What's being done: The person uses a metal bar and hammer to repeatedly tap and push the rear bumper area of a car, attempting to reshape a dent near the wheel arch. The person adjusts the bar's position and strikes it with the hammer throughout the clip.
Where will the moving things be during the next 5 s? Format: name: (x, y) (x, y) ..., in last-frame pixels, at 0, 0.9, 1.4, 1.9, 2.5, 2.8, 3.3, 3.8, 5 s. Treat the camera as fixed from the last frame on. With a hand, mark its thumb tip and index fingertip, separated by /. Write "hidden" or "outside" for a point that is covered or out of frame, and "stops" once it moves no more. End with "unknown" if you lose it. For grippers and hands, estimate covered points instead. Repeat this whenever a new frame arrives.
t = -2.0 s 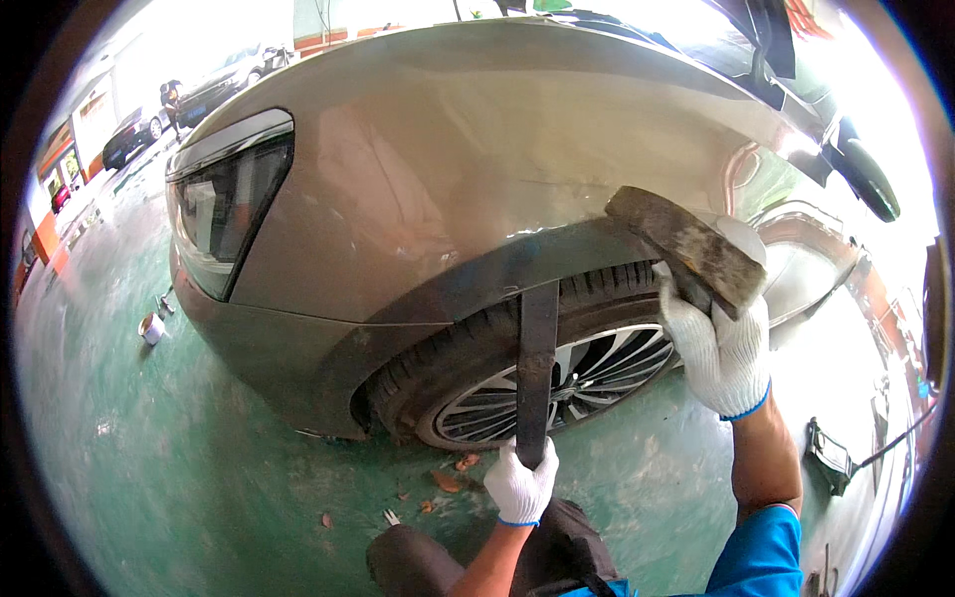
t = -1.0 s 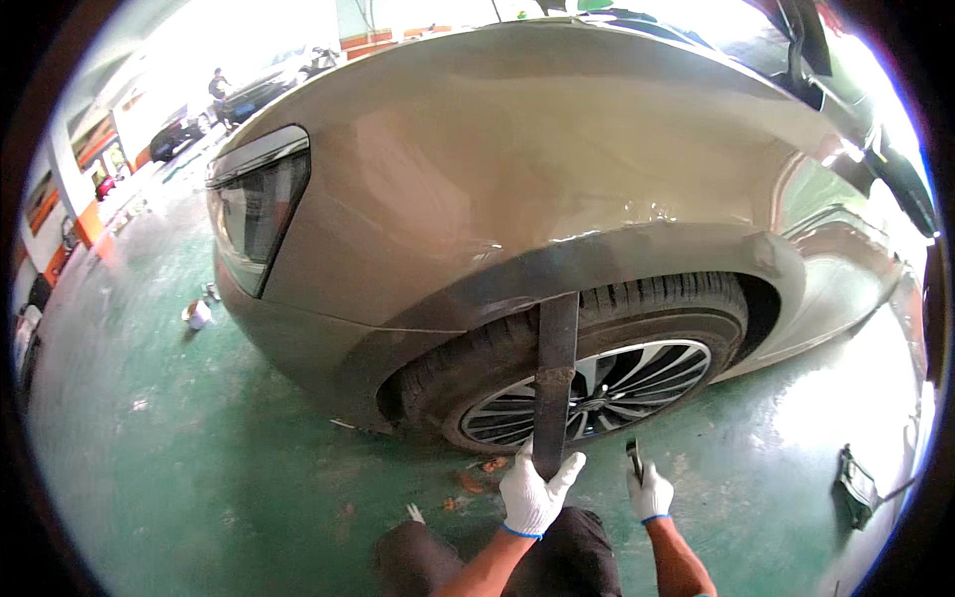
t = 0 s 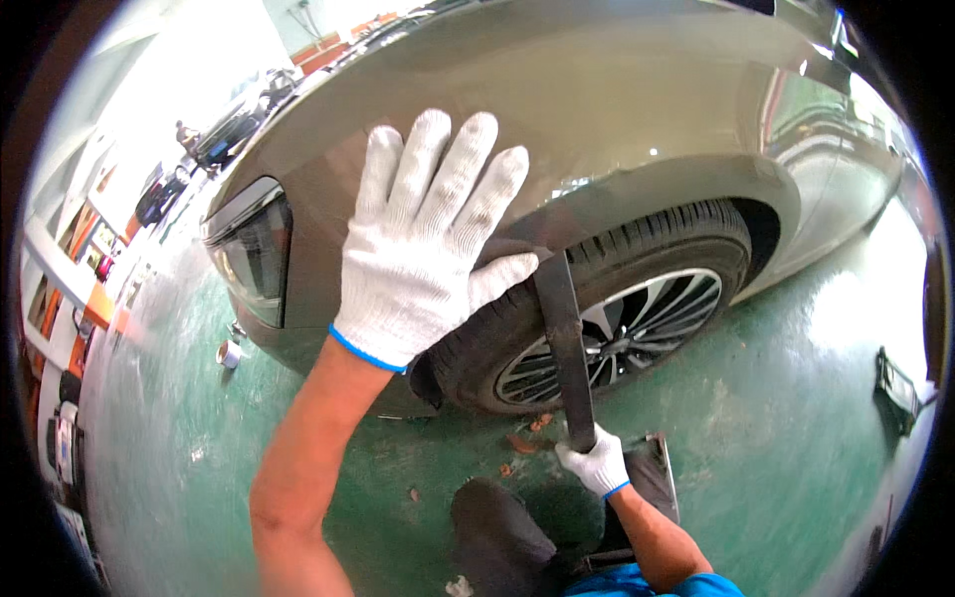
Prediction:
flat metal pry bar: (569, 351) (591, 361) (639, 327) (563, 331) (596, 358) (598, 388) (604, 391) (612, 368) (609, 361)
left hand: (516, 261)/(522, 154) (501, 256)/(520, 194) unknown
right hand: (560, 446)/(570, 434) (581, 465)/(601, 467) (618, 451)/(635, 450) (581, 439)/(601, 429) (584, 431)/(602, 426) (579, 461)/(596, 458) (579, 466)/(599, 464) (590, 435)/(608, 434) (601, 420)/(617, 414)

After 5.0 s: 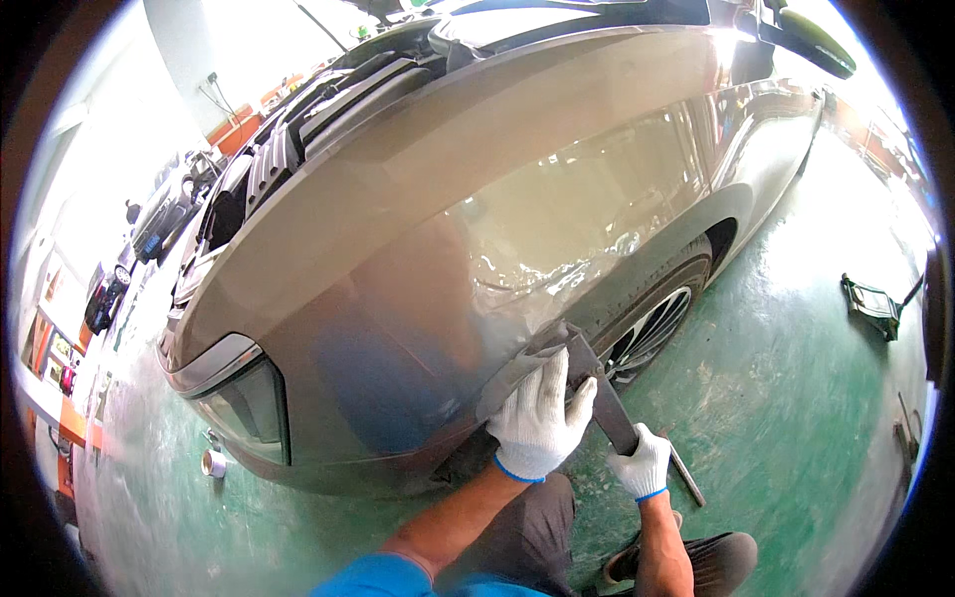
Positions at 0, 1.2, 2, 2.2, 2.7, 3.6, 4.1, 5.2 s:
flat metal pry bar: (603, 394) (603, 399) (601, 402) (601, 395) (599, 398) (577, 384) (570, 382) (598, 383)
hammer: (685, 475) (685, 475) (685, 475) (685, 475) (685, 475) (685, 475) (677, 465) (680, 327)
left hand: (588, 385)/(559, 349) (583, 381)/(557, 347) (583, 388)/(558, 358) (582, 384)/(559, 351) (580, 385)/(557, 349) (613, 436)/(608, 430) (615, 441)/(611, 435) (622, 434)/(618, 426)
right hand: (611, 450)/(625, 439) (603, 449)/(617, 441) (604, 448)/(618, 437) (605, 445)/(619, 436) (604, 449)/(617, 440) (641, 444)/(635, 436) (676, 469)/(679, 461) (654, 350)/(673, 315)

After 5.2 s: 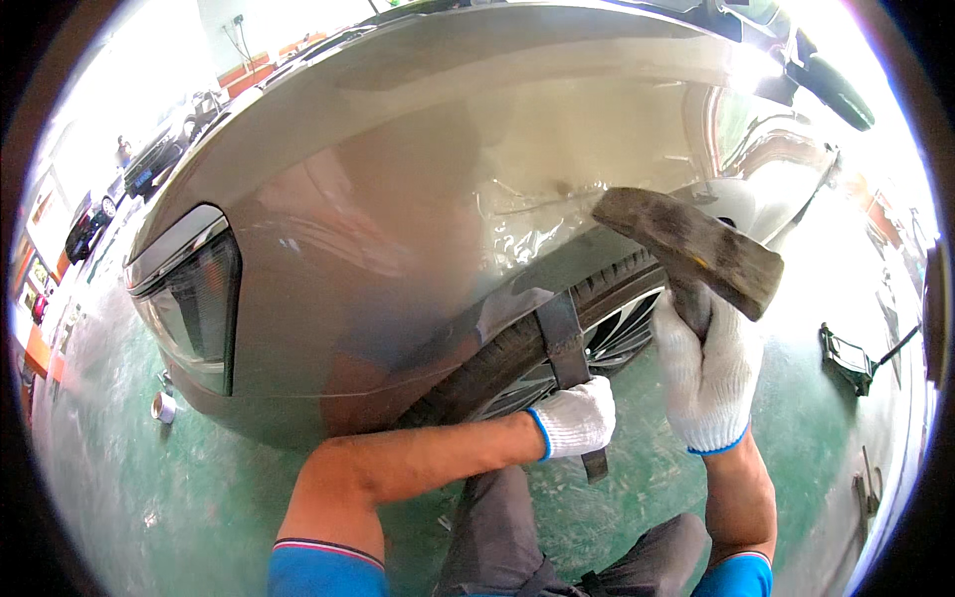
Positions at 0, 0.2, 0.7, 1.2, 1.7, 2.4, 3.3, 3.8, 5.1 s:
hammer: (689, 281) (682, 265) (680, 265) (677, 272) (641, 285) (674, 306) (622, 317) (665, 300) (672, 297)
right hand: (652, 315)/(675, 283) (644, 298)/(672, 271) (641, 304)/(665, 255) (623, 302)/(656, 265) (595, 314)/(625, 275) (618, 332)/(638, 288) (599, 339)/(621, 297) (619, 327)/(636, 286) (628, 325)/(645, 291)

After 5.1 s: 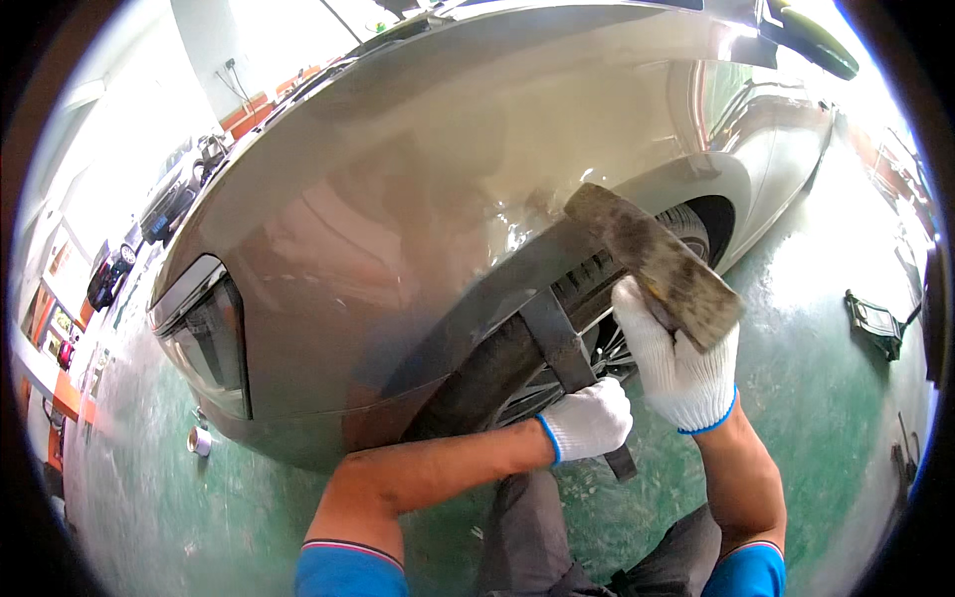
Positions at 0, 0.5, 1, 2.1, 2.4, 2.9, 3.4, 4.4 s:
hammer: (657, 287) (608, 289) (618, 298) (651, 269) (625, 281) (640, 492) (619, 539) (619, 539)
left hand: (610, 431)/(605, 422) (613, 431)/(608, 422) (612, 431)/(606, 422) (612, 430)/(606, 422) (612, 430)/(607, 423) (608, 428)/(605, 423) (602, 394)/(596, 391) (587, 392)/(579, 391)
right hand: (621, 321)/(634, 284) (606, 318)/(622, 292) (611, 339)/(624, 291) (619, 315)/(632, 278) (629, 324)/(640, 291) (633, 493)/(643, 494) (597, 455)/(616, 440) (591, 452)/(607, 447)

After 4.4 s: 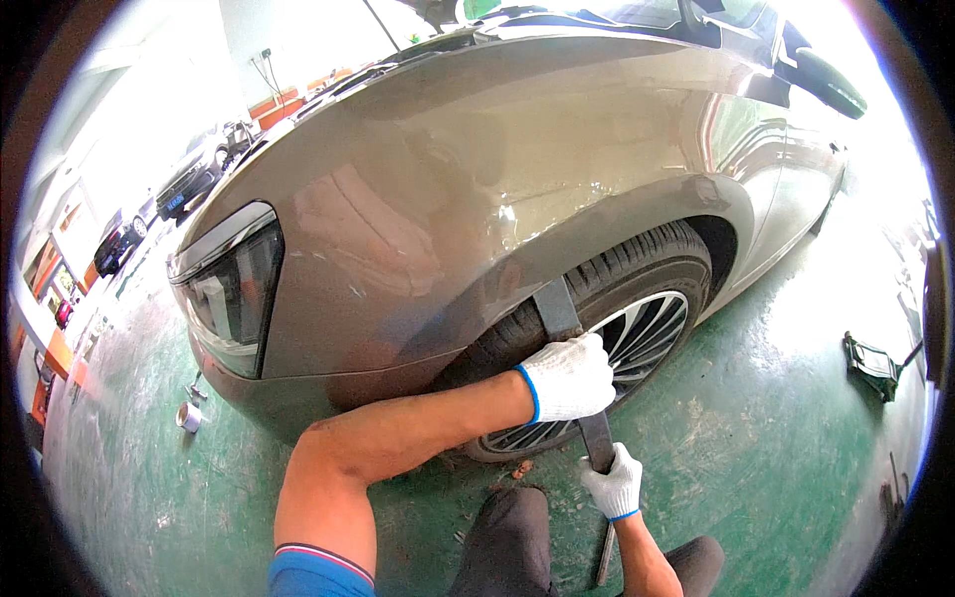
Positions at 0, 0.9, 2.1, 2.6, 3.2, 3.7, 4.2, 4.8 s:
flat metal pry bar: (576, 369) (578, 382) (582, 383) (588, 379) (597, 383) stops
hammer: (606, 549) (606, 549) (606, 549) (613, 524) (750, 355) (621, 256) (604, 255) (598, 247)
left hand: (587, 396)/(579, 394) (605, 457)/(601, 452) (613, 458)/(609, 450) (615, 458)/(613, 449) stops
right hand: (584, 461)/(600, 457) (580, 464)/(592, 450) (606, 465)/(604, 460) (603, 521)/(623, 520) (738, 359)/(732, 347) (614, 316)/(626, 289) (603, 327)/(618, 285) (600, 321)/(612, 275)

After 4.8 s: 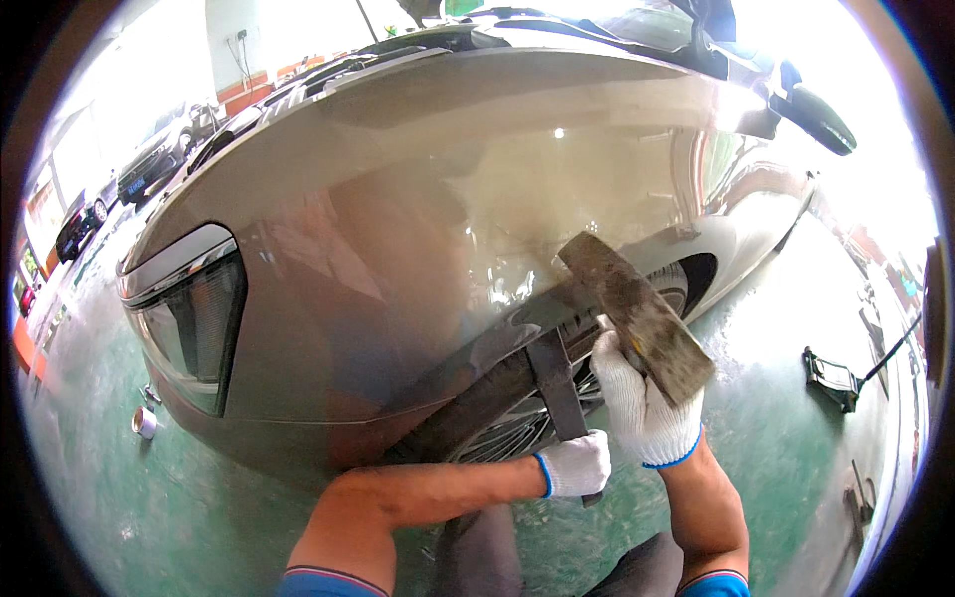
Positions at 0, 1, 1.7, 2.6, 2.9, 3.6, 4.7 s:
flat metal pry bar: (563, 404) (540, 418) (529, 396) (536, 411) (542, 412) (545, 412) (567, 393)
hammer: (636, 331) (606, 337) (607, 489) (573, 518) (577, 512) (584, 525) (561, 550)
left hand: (588, 477)/(585, 470) (589, 470)/(583, 466) (577, 473)/(573, 465) (555, 431)/(547, 429) (559, 430)/(553, 428) (561, 434)/(553, 431) (592, 423)/(583, 422)
right hand: (589, 363)/(605, 317) (550, 363)/(580, 331) (586, 482)/(587, 485) (561, 507)/(561, 512) (566, 506)/(566, 510) (580, 511)/(592, 512) (579, 496)/(585, 489)

